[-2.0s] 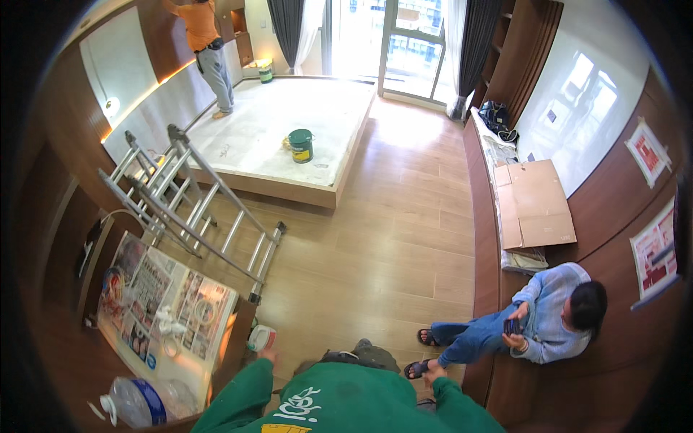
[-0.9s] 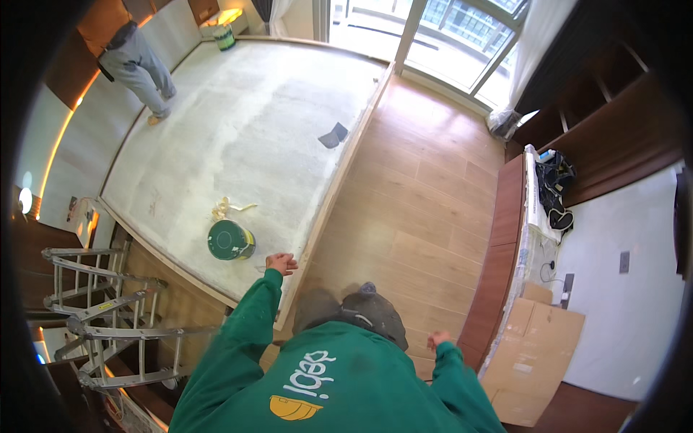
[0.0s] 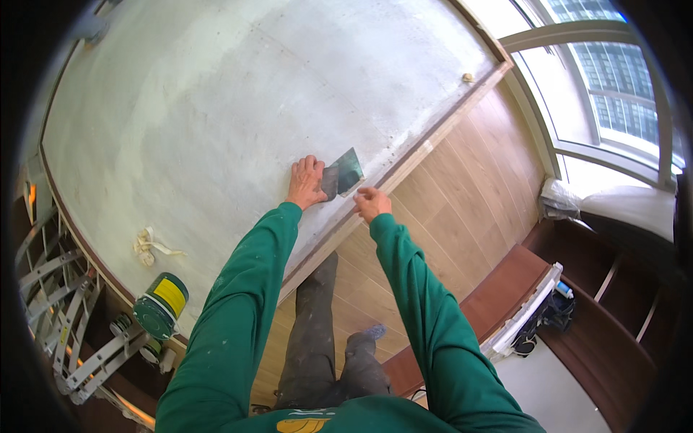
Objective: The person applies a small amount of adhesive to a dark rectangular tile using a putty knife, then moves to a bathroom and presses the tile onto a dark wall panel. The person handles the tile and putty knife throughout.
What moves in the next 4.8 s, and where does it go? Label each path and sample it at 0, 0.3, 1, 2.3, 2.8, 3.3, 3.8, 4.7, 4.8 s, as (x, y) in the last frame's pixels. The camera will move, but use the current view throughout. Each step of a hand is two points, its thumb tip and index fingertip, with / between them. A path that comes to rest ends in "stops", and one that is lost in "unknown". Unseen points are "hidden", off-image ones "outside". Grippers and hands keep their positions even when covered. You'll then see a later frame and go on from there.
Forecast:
blue metal putty scraper with taped grip: (349, 171) (344, 170) (306, 322) outside outside (224, 424) (261, 421) outside outside
grey putty scraper with black grip: (328, 183) (317, 190) (247, 321) outside outside (244, 432) (280, 428) outside outside
crumpled wad of masking tape: (145, 246) (145, 246) (145, 246) (145, 246) (145, 246) (145, 246) (158, 232) outside outside
left hand: (324, 192)/(322, 170) (318, 199)/(308, 182) (247, 304)/(250, 295) outside outside (242, 428)/(246, 427) (274, 427)/(280, 424) outside outside
right hand: (353, 199)/(357, 194) (341, 190)/(368, 173) (335, 299)/(335, 287) outside outside (159, 262)/(164, 250) (160, 245)/(166, 231) outside/(187, 428) outside

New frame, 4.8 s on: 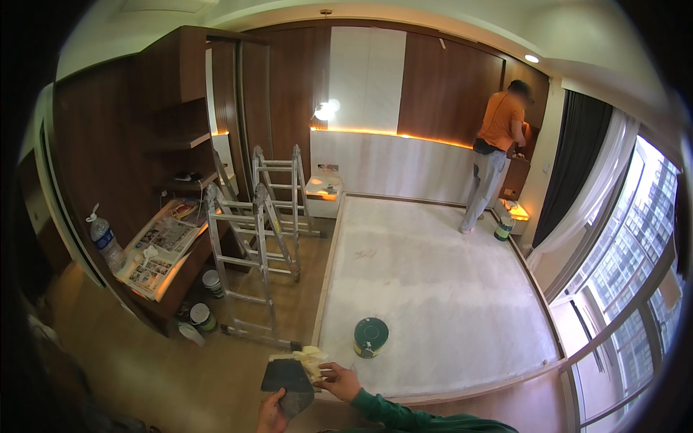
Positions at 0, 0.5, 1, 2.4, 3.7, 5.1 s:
blue metal putty scraper with taped grip: (286, 377) (278, 372) (278, 367) (119, 336) (75, 292) (46, 276)
grey putty scraper with black grip: (296, 402) (289, 397) (293, 390) (127, 352) (76, 302) (48, 282)
crumpled wad of masking tape: (311, 362) (300, 362) hidden (102, 374) (79, 359) hidden
left hand: (281, 389)/(290, 384) (273, 385)/(283, 378) (278, 381)/(279, 379) (104, 381)/(106, 385) (80, 361)/(81, 366) unknown
right hand: (316, 383)/(322, 367) (300, 388)/(292, 373) (296, 363)/(295, 356) (121, 331)/(123, 333) (76, 290)/(77, 291) (46, 273)/(48, 275)

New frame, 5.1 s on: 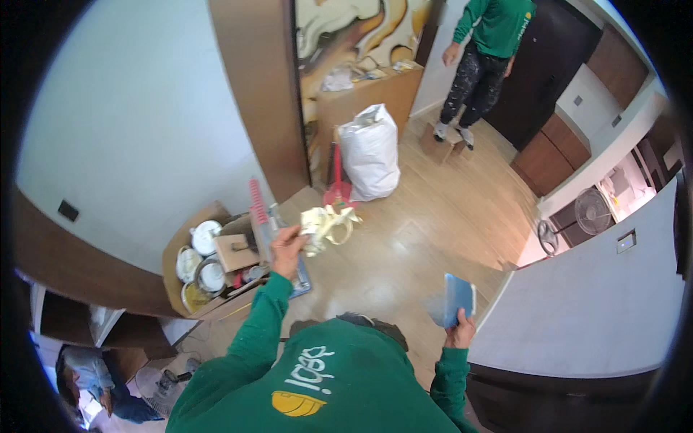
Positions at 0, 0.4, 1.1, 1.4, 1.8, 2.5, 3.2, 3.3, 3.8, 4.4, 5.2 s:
blue metal putty scraper with taped grip: (459, 298) (448, 185) (448, 149) (444, 145) (448, 148) (509, 204) (589, 200) (585, 194) (563, 157) (589, 177) (617, 214)
grey putty scraper with black grip: (436, 309) (423, 194) (426, 150) (423, 149) (427, 165) (511, 229) (584, 214) (583, 209) (593, 206) (600, 231) (626, 249)
crumpled wad of masking tape: (326, 226) (329, 134) (370, 113) (370, 119) (370, 119) hidden hidden hidden hidden hidden hidden
left hand: (307, 235)/(306, 228) (323, 135)/(316, 131) (379, 118)/(377, 119) (426, 129)/(428, 134) (438, 137)/(438, 139) (511, 192)/(511, 192) (572, 191)/(571, 195) (578, 189)/(577, 193) (562, 153)/(560, 153) (587, 170)/(588, 171) (617, 209)/(617, 210)
right hand: (465, 308)/(463, 303) (456, 194)/(454, 194) (448, 152)/(452, 156) (446, 149)/(450, 152) (438, 168)/(441, 168) (524, 219)/(519, 219) (592, 211)/(588, 211) (591, 207)/(587, 206) (597, 208)/(596, 209) (603, 233)/(602, 235) (629, 250)/(628, 251)

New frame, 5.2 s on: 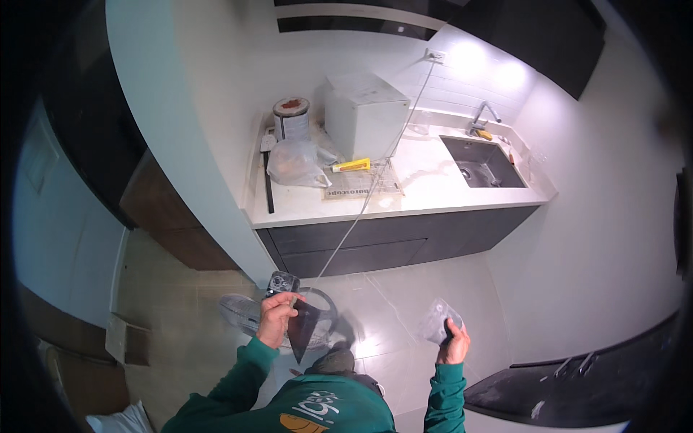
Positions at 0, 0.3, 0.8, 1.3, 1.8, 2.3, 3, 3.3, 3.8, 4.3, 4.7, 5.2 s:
blue metal putty scraper with taped grip: (302, 327) (310, 282) (289, 202) (270, 152) (266, 133) (259, 126) (269, 164) (272, 190) (286, 212) (267, 176) (275, 146) (277, 147)
grey putty scraper with black grip: (440, 323) (430, 258) (406, 212) (379, 186) (393, 190) (361, 177) (327, 106) (288, 105) (289, 125) (293, 94) (309, 76) (333, 80)
round can lid with rust-red stain: (290, 106) (290, 106) (290, 106) (290, 106) (290, 106) (289, 110) (287, 112) (287, 141) (289, 164) (280, 137) (286, 115) (289, 122)
left hand: (291, 312)/(301, 300) (298, 267)/(306, 259) (279, 175)/(289, 176) (268, 132)/(268, 132) (260, 125)/(259, 127) (257, 123)/(259, 124) (262, 139)/(258, 143) (262, 174)/(264, 176) (269, 196)/(268, 196) (258, 161)/(259, 162) (265, 125)/(266, 132) (270, 132)/(268, 132)
right hand: (450, 321)/(451, 314) (441, 253)/(440, 248) (413, 206)/(411, 203) (385, 180)/(380, 181) (399, 183)/(397, 182) (367, 172)/(365, 170) (335, 100)/(332, 100) (290, 98)/(289, 96) (287, 118)/(283, 119) (298, 93)/(294, 90) (313, 75)/(313, 72) (339, 78)/(339, 77)

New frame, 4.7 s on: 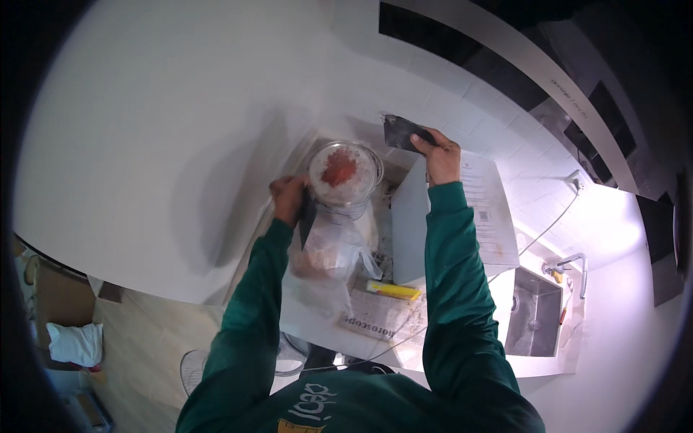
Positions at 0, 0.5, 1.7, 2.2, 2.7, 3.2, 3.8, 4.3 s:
blue metal putty scraper with taped grip: (306, 216) (318, 196) (365, 272) (355, 278) (366, 252) (345, 250) (382, 285) (385, 283)
grey putty scraper with black grip: (404, 133) (439, 181) (417, 295) (427, 270) (414, 263) (421, 277) (422, 311) (429, 293)
left hand: (303, 177)/(303, 186) (315, 171)/(314, 168) (359, 272)/(373, 270) (337, 272)/(346, 263) (362, 254)/(361, 241) (335, 250)/(339, 239) (368, 279)/(376, 272) (395, 304)/(395, 298)
right hand: (412, 137)/(415, 128) (452, 188)/(451, 177) (437, 318)/(416, 316) (439, 287)/(422, 283) (420, 276)/(413, 253) (431, 286)/(425, 272) (430, 286)/(421, 279) (448, 287)/(445, 285)

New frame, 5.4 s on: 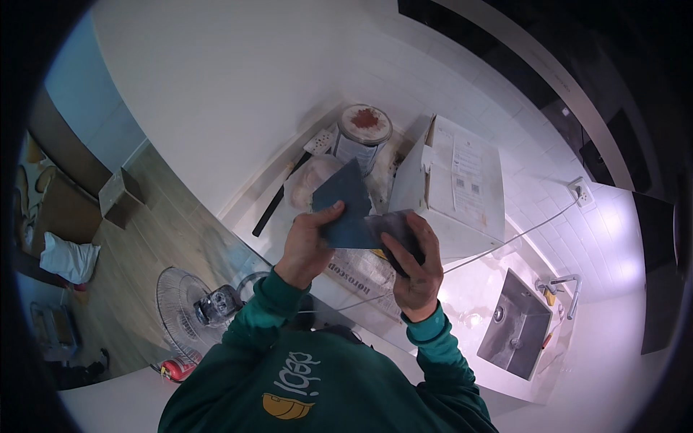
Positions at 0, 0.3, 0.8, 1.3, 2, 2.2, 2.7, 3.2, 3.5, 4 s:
blue metal putty scraper with taped grip: (345, 206) (340, 201) (361, 200) (319, 182) (285, 178) (290, 177) (292, 172) (320, 204) (322, 207) (295, 210)
grey putty scraper with black grip: (394, 236) (416, 231) (402, 212) (402, 218) (338, 189) (345, 189) (345, 216) (373, 199) (363, 197) (384, 144)
left hand: (338, 201)/(351, 201) (327, 191)/(338, 188) (355, 201)/(361, 195) (313, 180)/(315, 172) (286, 181)/(288, 173) (294, 180)/(296, 173) (293, 181)/(292, 175) (308, 199)/(322, 196) (310, 202)/(324, 200) (285, 209)/(293, 205)
right hand: (400, 257)/(386, 238) (416, 247)/(410, 225) (406, 230)/(402, 208) (407, 231)/(404, 213) (361, 210)/(331, 192) (362, 214)/(337, 195) (369, 233)/(346, 216) (371, 206)/(358, 184) (372, 219)/(352, 199) (395, 142)/(386, 133)

